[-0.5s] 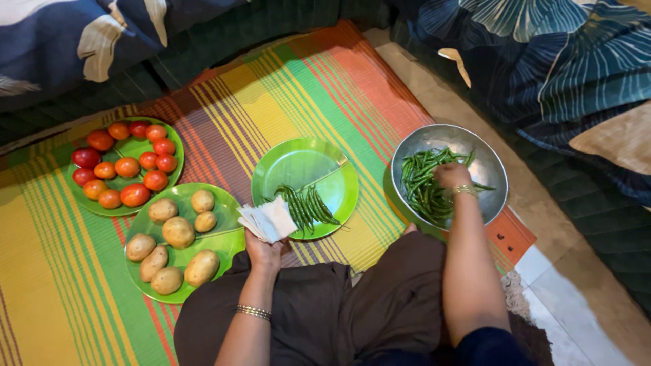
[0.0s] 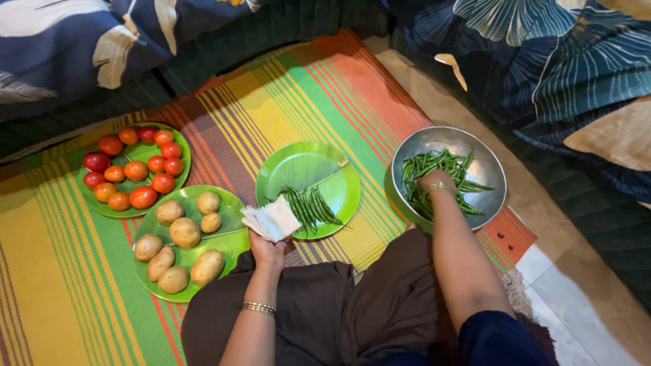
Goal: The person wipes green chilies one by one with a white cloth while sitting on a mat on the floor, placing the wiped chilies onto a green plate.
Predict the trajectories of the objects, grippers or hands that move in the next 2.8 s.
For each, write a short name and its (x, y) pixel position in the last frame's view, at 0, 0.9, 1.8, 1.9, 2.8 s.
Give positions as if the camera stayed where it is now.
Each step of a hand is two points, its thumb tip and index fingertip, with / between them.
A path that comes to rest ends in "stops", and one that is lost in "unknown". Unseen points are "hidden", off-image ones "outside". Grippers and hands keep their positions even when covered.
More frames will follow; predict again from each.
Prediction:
white cloth: (272, 220) (268, 206) (290, 216) (289, 217) (277, 229)
green chili: hidden (396, 145) (270, 201) (268, 200) hidden
left hand: (249, 219)/(261, 209) (239, 216)/(259, 200) (284, 223)/(289, 216) (282, 222)/(287, 215) (261, 232)/(268, 221)
right hand: (420, 181)/(431, 180) (400, 149)/(397, 154) (297, 232)/(295, 231) (298, 234)/(294, 233) (290, 242)/(283, 239)

